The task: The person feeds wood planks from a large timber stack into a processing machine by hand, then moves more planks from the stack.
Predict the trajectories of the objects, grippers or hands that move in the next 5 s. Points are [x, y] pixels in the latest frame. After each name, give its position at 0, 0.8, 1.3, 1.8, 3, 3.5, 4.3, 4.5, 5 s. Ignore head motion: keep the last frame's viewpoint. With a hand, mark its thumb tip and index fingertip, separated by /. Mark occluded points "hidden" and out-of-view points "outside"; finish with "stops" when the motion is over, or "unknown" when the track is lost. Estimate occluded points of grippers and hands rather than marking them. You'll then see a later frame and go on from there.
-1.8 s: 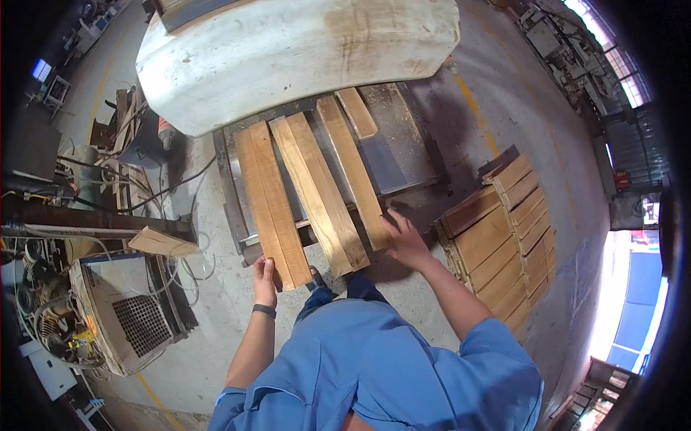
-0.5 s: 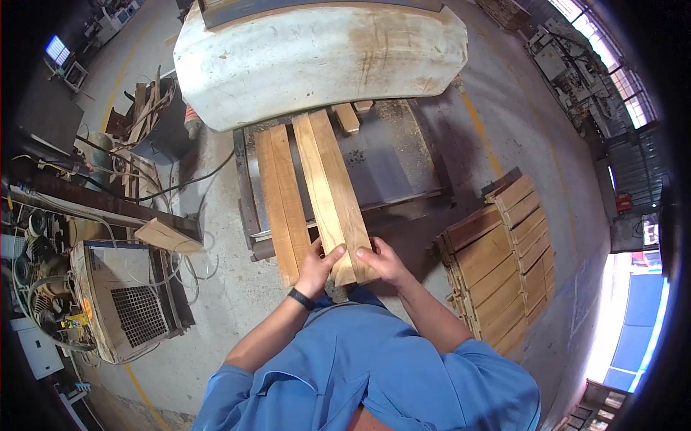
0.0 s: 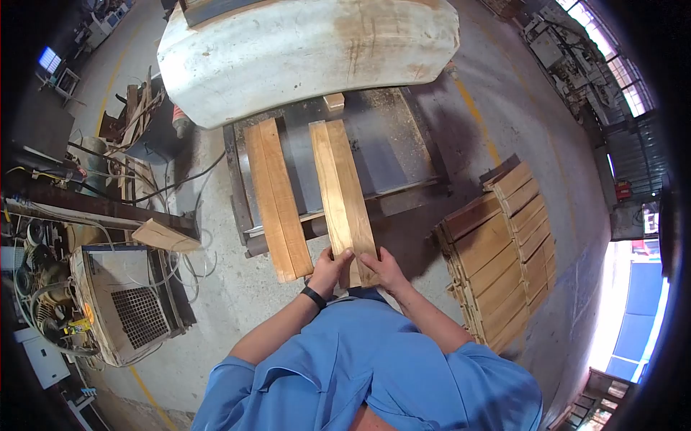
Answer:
pale yellow wood plank: [329, 199] [339, 189] [322, 185] [329, 186] [332, 144] [318, 125] [300, 116] stops
light brown wood plank: [352, 199] [390, 169] [378, 171] [373, 176] [351, 138] [335, 119] [317, 112] stops
orange-brown wood plank: [267, 203] [267, 203] [267, 203] [267, 203] [267, 203] [267, 203] [272, 199] [278, 198] [282, 206]
orange-brown wood plank: [285, 198] [285, 198] [285, 198] [285, 198] [285, 198] [285, 198] [290, 194] [298, 193] [317, 199]
left hand: [349, 252]/[343, 247] [339, 230]/[349, 230] [305, 223]/[336, 221] [335, 226]/[328, 223] [317, 217]/[314, 206] [267, 254]/[262, 248] [290, 245]/[289, 250] [297, 260]/[293, 259] [292, 252]/[287, 245]
right hand: [362, 256]/[363, 251] [390, 247]/[406, 219] [386, 243]/[396, 214] [382, 237]/[389, 218] [351, 200]/[345, 176] [336, 163]/[331, 140] [300, 244]/[315, 234] [308, 262]/[326, 246] [335, 250]/[338, 238]

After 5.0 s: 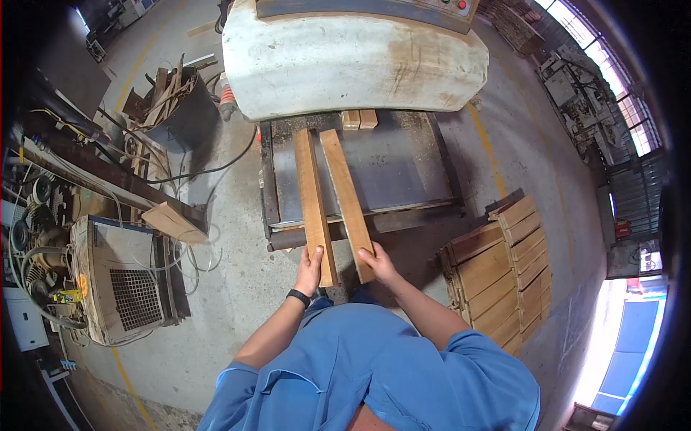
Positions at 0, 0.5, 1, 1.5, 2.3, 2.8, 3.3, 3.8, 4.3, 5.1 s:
orange-brown wood plank: [312, 205] [320, 187] [325, 172] [324, 148] [320, 131] [317, 117] hidden hidden hidden hidden
orange-brown wood plank: [348, 203] [400, 190] [412, 167] [404, 134] [390, 117] [387, 111] hidden hidden hidden hidden
left hand: [320, 248]/[313, 243] [334, 239]/[313, 225] [335, 242]/[339, 215] [331, 189]/[335, 162] [323, 151]/[328, 128] [326, 128]/[331, 117] [420, 213]/[428, 205] [418, 336]/[428, 335] outside outside
right hand: [359, 251]/[361, 242] [397, 236]/[408, 223] [421, 230]/[420, 206] [413, 156]/[405, 145] [395, 132]/[399, 124] [390, 151]/[394, 139] [415, 261]/[419, 253] [402, 381]/[409, 378] outside unknown

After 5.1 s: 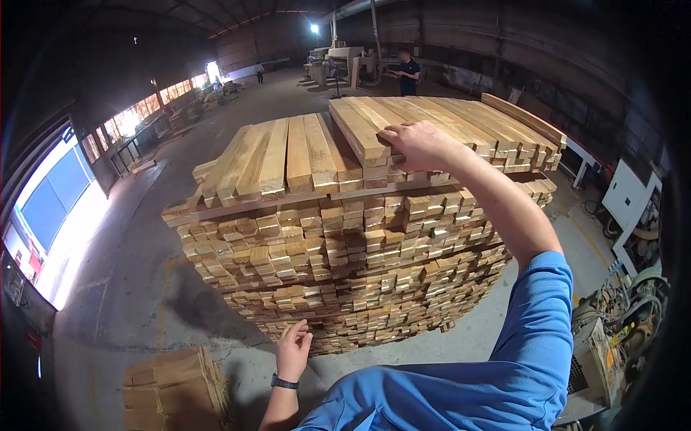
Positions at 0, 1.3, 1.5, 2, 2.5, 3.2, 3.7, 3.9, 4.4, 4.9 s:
wide brown wood plank: [357, 128] [350, 160] [350, 160] [349, 161] [346, 161] [355, 180] [358, 226] [350, 261] outside hidden
pale cream wood plank: [377, 123] [377, 156] [377, 156] [378, 159] [375, 154] [382, 175] [382, 212] [373, 238] outside hidden
pair of reddish-tan wood planks: [408, 116] [407, 123] [407, 123] [406, 95] [410, 142] [413, 159] [410, 184] [399, 196] [236, 390] hidden
left hand: [309, 336]/[305, 323] [304, 245]/[337, 236] [300, 224]/[339, 216] [301, 184]/[349, 183] [324, 164]/[364, 166] [351, 212]/[370, 205] [374, 291]/[374, 268] [371, 336]/[365, 304] outside unknown
right hand: [403, 169]/[385, 132] [444, 171]/[440, 135] [446, 165]/[446, 142] [450, 111]/[452, 92] [432, 186]/[441, 153] [453, 204]/[435, 199] [465, 247]/[437, 235] [467, 275]/[431, 255] outside outside

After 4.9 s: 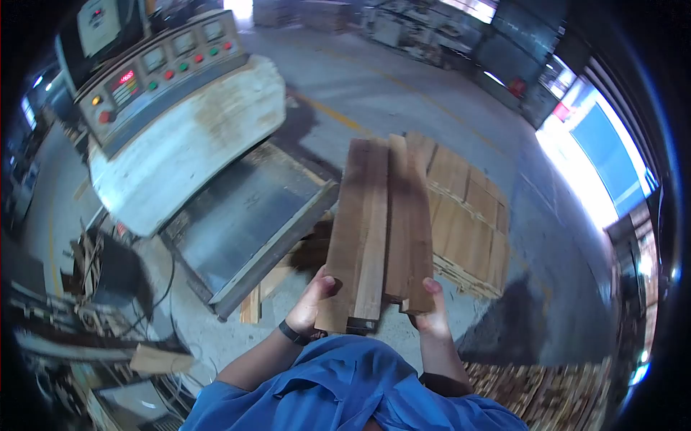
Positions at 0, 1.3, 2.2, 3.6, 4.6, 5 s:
wide brown wood plank: [345, 232] [209, 274] stops
pale cream wood plank: [373, 232] [222, 264] stops
pair of reddish-tan wood planks: [409, 221] [248, 229] [257, 218] [253, 208] [226, 187] [220, 185]
left hand: [332, 279]/[345, 265] [233, 306]/[216, 307] [283, 258]/[268, 261] [289, 259]/[269, 251] [228, 308]/[210, 308] [241, 308]/[232, 314]
right hand: [429, 280]/[413, 268] [286, 253]/[285, 261] [288, 254]/[295, 251] [307, 259]/[287, 240] [250, 214]/[239, 201] [232, 214]/[229, 202]

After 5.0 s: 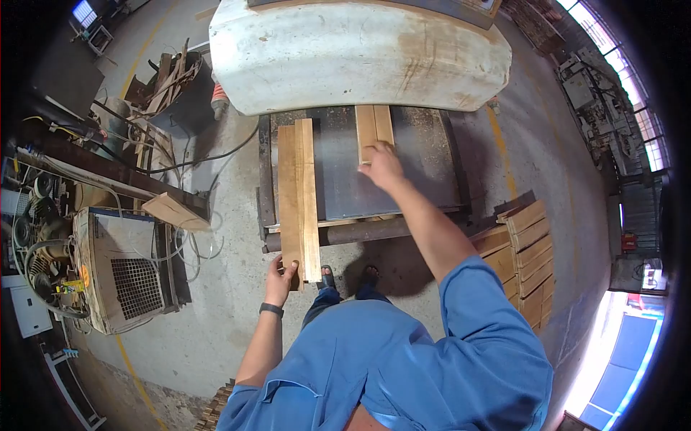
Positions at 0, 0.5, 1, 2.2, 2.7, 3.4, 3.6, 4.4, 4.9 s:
wide brown wood plank: [289, 205] [303, 206] [322, 208] [315, 211] [359, 192] [370, 176] [377, 166] [381, 133] [377, 124]
pale cream wood plank: [308, 200] [322, 198] [343, 202] [373, 213] [379, 197] [387, 182] [395, 171] [398, 139] [393, 130]
left hand: [295, 263]/[281, 256] [312, 250]/[312, 255] [333, 254]/[323, 259] [315, 257]/[309, 245] [361, 242]/[346, 224] [379, 266]/[388, 236] [386, 243]/[395, 211] [389, 177]/[394, 149] [384, 158]/[387, 130]
right hand: [360, 166]/[366, 150] [324, 241]/[332, 241] [344, 249]/[358, 247] [388, 259]/[383, 257] [377, 248]/[385, 238] [416, 283]/[420, 274] [425, 322]/[433, 305] [426, 310]/[436, 303] [405, 318]/[413, 316]

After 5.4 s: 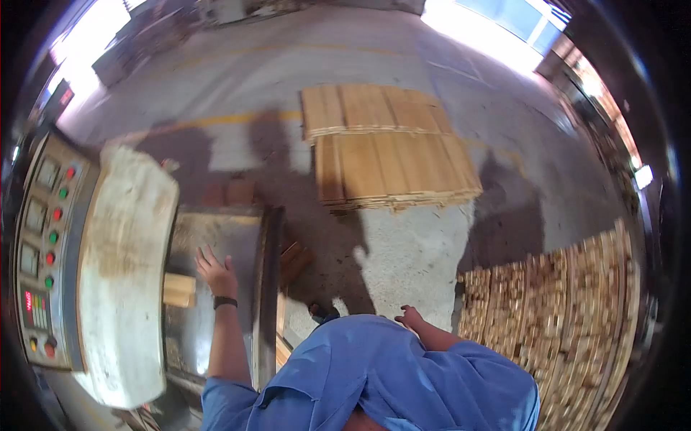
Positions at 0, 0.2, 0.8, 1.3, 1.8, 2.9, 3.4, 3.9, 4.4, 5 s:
left hand: [225, 258]/[205, 246] [299, 251]/[287, 236] [489, 320]/[492, 310] [565, 335]/[570, 330] [581, 360]/[585, 358] [596, 411]/[594, 416] [599, 392]/[596, 397] [600, 393]/[597, 399] [619, 387]/[603, 410] unknown
right hand: [393, 319]/[402, 308] [398, 318]/[406, 306] [469, 376]/[476, 372] [590, 412]/[605, 413] unknown

